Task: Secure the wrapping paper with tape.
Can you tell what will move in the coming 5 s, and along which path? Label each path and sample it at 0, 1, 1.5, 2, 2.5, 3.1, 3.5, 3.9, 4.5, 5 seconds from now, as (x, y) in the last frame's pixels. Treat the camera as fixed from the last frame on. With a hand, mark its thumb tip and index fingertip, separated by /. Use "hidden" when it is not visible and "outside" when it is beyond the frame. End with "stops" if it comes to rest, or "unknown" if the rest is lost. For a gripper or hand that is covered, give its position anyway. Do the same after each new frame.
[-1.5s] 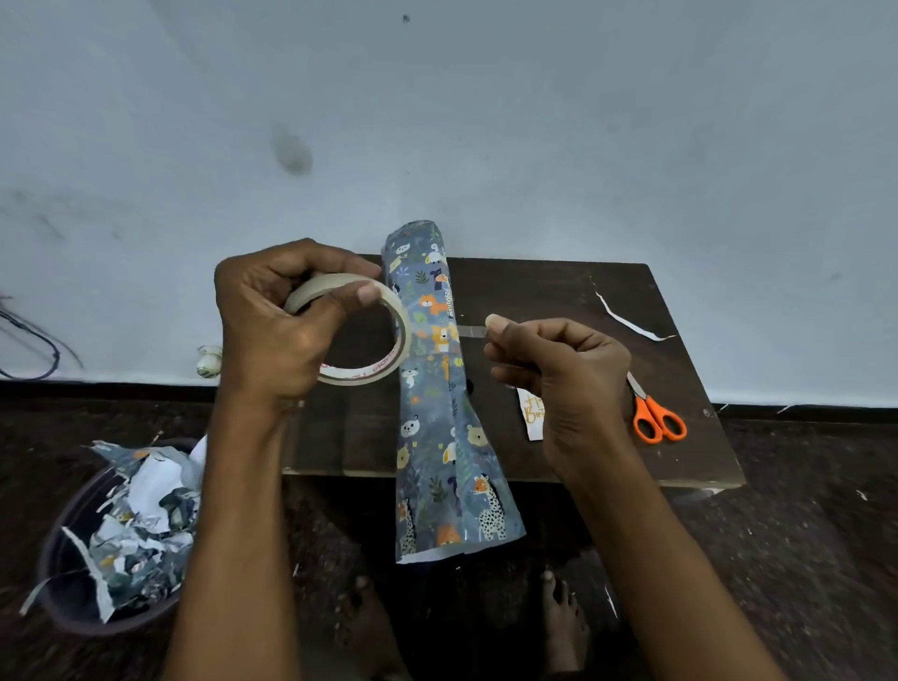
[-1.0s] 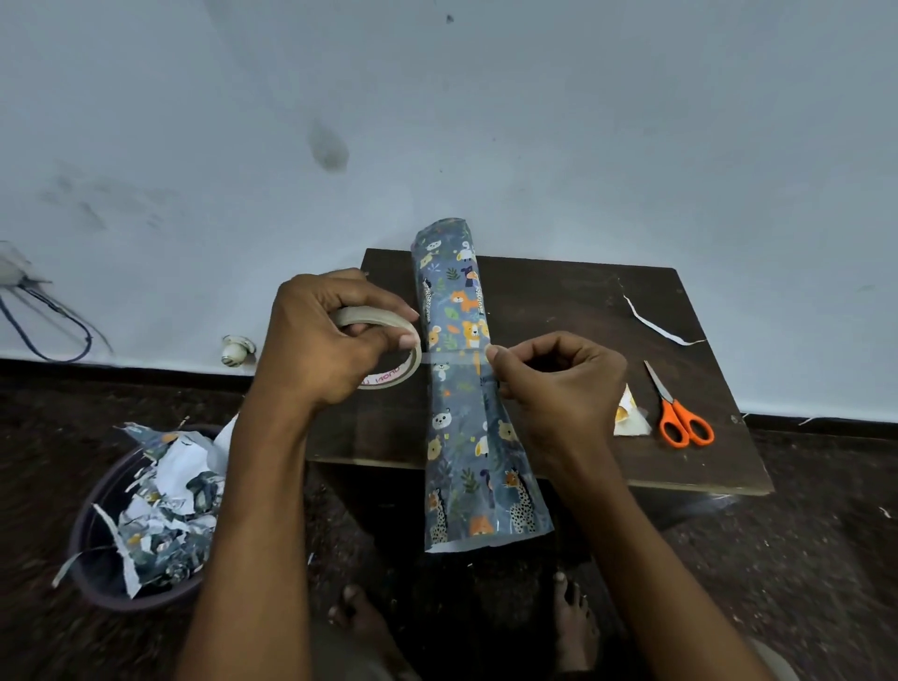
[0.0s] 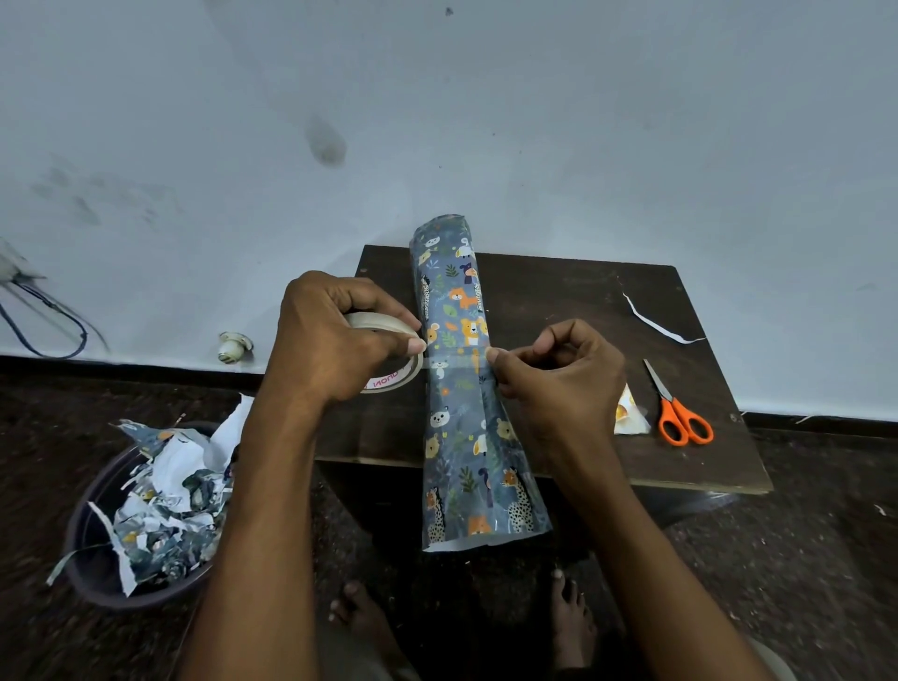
roll of clear tape: (377, 352) (382, 362) (374, 362) (373, 363) (375, 361) (415, 364) (414, 374) (411, 376) (405, 386) (404, 385)
package in animal-print wrapping paper: (460, 378) (460, 378) (455, 379) (453, 378) (453, 377) (471, 344) (472, 341) (461, 354) stops
left hand: (426, 342)/(416, 321) (428, 354)/(422, 334) (424, 350)/(414, 333) (421, 352)/(410, 332) (419, 347)/(410, 331) (457, 339)/(449, 329) (452, 343)/(444, 331) (449, 346)/(442, 333) (438, 357)/(433, 340) (438, 355)/(433, 340)
right hand: (493, 352)/(533, 356) (494, 359)/(522, 368) (472, 349)/(481, 375) (423, 386)/(443, 363) (409, 402)/(450, 347) (469, 377)/(494, 337) (473, 375)/(504, 351) (532, 331)/(542, 303) (670, 405)/(683, 415) (666, 428)/(705, 420)

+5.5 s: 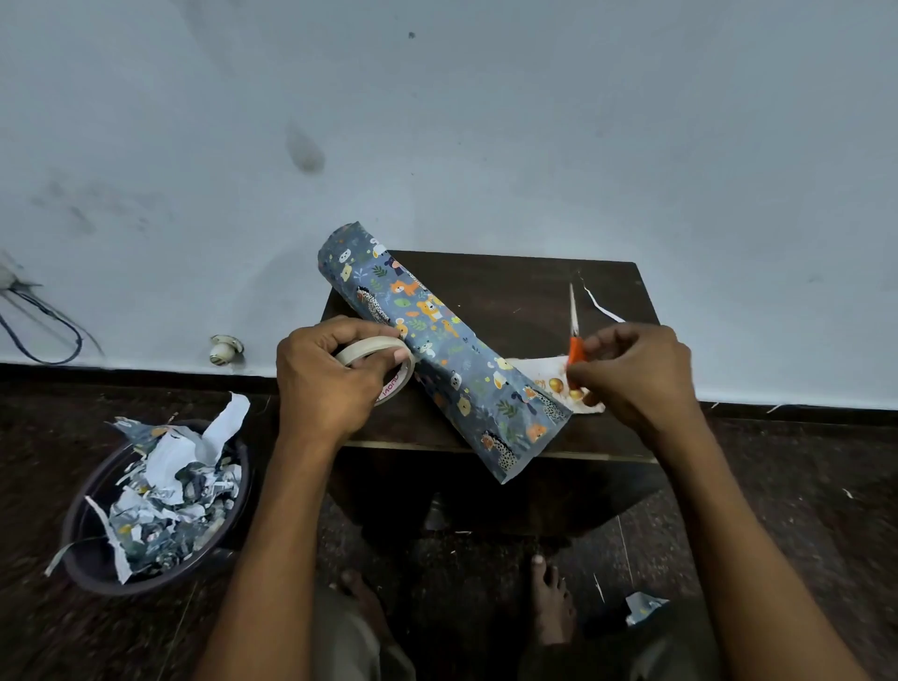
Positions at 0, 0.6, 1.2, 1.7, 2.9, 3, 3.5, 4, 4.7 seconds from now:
roll of clear tape: (370, 372) (373, 370) (356, 385) (362, 395) (365, 373) (366, 372) (364, 374) (361, 377) (305, 382)
orange-handled scissors: (577, 347) (421, 313) (417, 323) (468, 309) (427, 399) (423, 397) (420, 385) (423, 385) (434, 378)
left hand: (403, 348)/(398, 333) (403, 346)/(397, 334) (391, 362)/(387, 354) (396, 373)/(401, 367) (392, 358)/(397, 354) (391, 358)/(396, 354) (392, 359)/(398, 357) (390, 358)/(396, 357) (341, 338)/(348, 335)
right hand: (570, 375)/(582, 361) (416, 330)/(421, 305) (426, 341)/(425, 315) (469, 341)/(461, 322) (426, 401)/(429, 429) (427, 399)/(426, 425) (428, 388)/(433, 412) (435, 392)/(436, 409) (455, 397)/(440, 395)

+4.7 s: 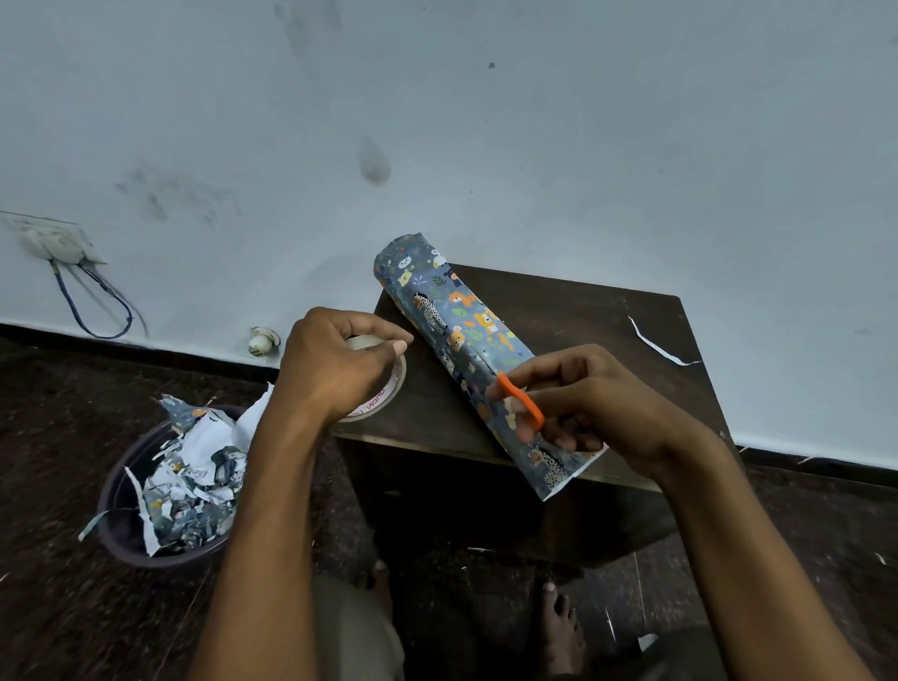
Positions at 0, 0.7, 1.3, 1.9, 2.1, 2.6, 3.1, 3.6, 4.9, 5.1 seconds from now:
roll of clear tape: (365, 378) (376, 368) (374, 369) (378, 371) (380, 372) (385, 370) (393, 370) (407, 360) (437, 349) (439, 349)
orange-handled scissors: (507, 385) (588, 390) (583, 395) (600, 397) stops
left hand: (401, 340)/(410, 337) (404, 329)/(413, 319) (407, 331)/(414, 323) (407, 333)/(417, 324) (410, 334)/(419, 325) (416, 334)/(423, 323) (423, 335)/(432, 323) (433, 327)/(442, 319) (470, 332)/(482, 323) (471, 332)/(483, 320)
right hand: (510, 407)/(494, 403) (596, 403)/(600, 407) (608, 384)/(622, 392) (477, 357)/(490, 350) (471, 370)/(490, 348) (442, 337)/(426, 365) (438, 341)/(429, 369) (453, 340)/(448, 349) (480, 340)/(472, 350) (484, 340)/(477, 349)

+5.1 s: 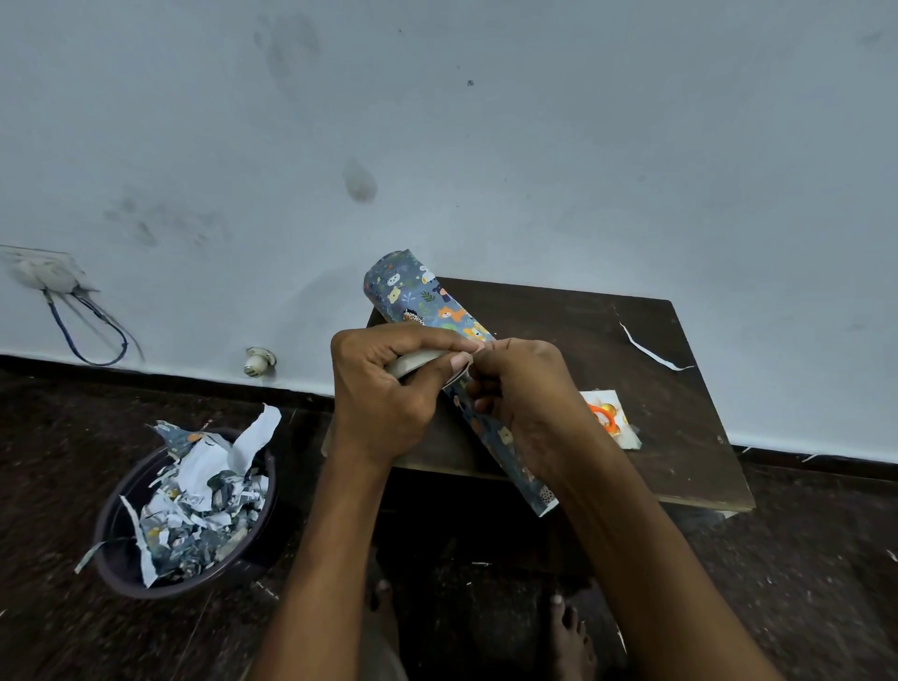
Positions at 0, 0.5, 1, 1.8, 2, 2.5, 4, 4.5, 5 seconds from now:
roll of clear tape: (425, 369) (423, 370) (427, 375) (413, 374) (418, 373) (427, 367) (399, 260) (381, 287) (385, 310)
left hand: (457, 351)/(467, 339) (454, 349)/(465, 339) (453, 349)/(466, 337) (439, 344)/(447, 328) (444, 345)/(453, 332) (452, 341)/(463, 334) (391, 248)/(389, 242) (397, 269)/(399, 275) (412, 284)/(407, 285)
right hand: (472, 357)/(464, 366) (471, 345)/(467, 360) (472, 345)/(461, 376) (472, 345)/(461, 367) (467, 341)/(459, 362) (482, 335)/(473, 353) (449, 249)/(441, 251) (468, 271)/(460, 283) (473, 282)/(471, 293)

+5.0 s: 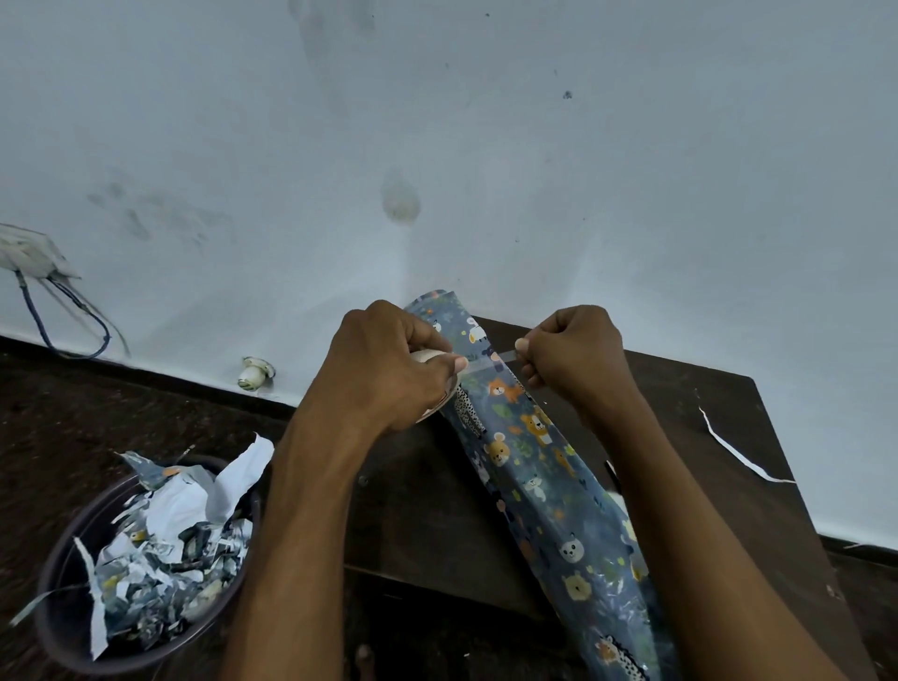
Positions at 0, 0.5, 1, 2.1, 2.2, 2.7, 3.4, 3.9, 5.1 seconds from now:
roll of clear tape: (424, 383) (414, 401) (410, 413) (404, 418) (406, 416) (405, 415) (394, 421) stops
package in animal-print wrapping paper: (535, 466) (535, 466) (535, 466) (523, 493) (524, 496) (526, 490) (537, 473) stops
orange-handled scissors: (612, 472) (612, 472) (612, 472) (612, 472) (612, 472) (612, 472) (612, 472) (636, 511) (645, 422)
left hand: (463, 353)/(455, 353) (451, 361)/(458, 361) (449, 369)/(459, 373) (440, 372)/(448, 379) (442, 371)/(450, 375) (451, 371)/(451, 366) (445, 378)/(436, 388) (444, 380)/(438, 390) (438, 386)/(435, 388)
right hand: (532, 346)/(529, 361) (521, 360)/(517, 365) (509, 358)/(518, 364) (452, 422)/(460, 380) (459, 409)/(463, 375) (466, 393)/(479, 363) (514, 368)/(525, 342) (669, 522)/(655, 518) (650, 454)/(652, 450)

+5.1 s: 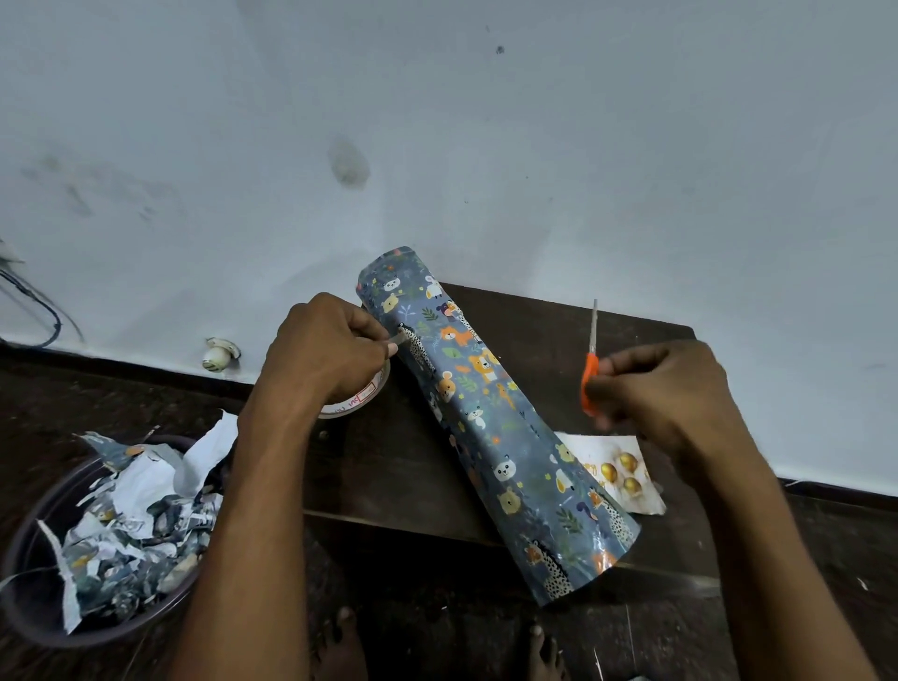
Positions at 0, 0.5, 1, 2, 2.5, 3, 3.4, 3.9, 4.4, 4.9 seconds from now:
orange-handled scissors: (591, 368) (436, 358) (422, 362) (423, 358) (421, 358) (421, 359) (418, 359) (418, 361) (420, 355) (435, 340)
left hand: (393, 342)/(389, 343) (391, 341)/(388, 344) (387, 343)/(391, 340) (381, 347)/(384, 347) (376, 338)/(377, 338) (378, 335)/(379, 335) (374, 307)/(384, 332) (394, 307)/(381, 333) (376, 324)/(377, 333) (369, 327)/(371, 333)
right hand: (587, 388)/(588, 384) (425, 373)/(431, 385) (423, 366)/(412, 386) (444, 360)/(419, 379) (420, 371)/(425, 381) (417, 373)/(426, 384) (422, 375)/(422, 384) (427, 373)/(422, 381) (423, 359)/(416, 377) (452, 360)/(447, 362)

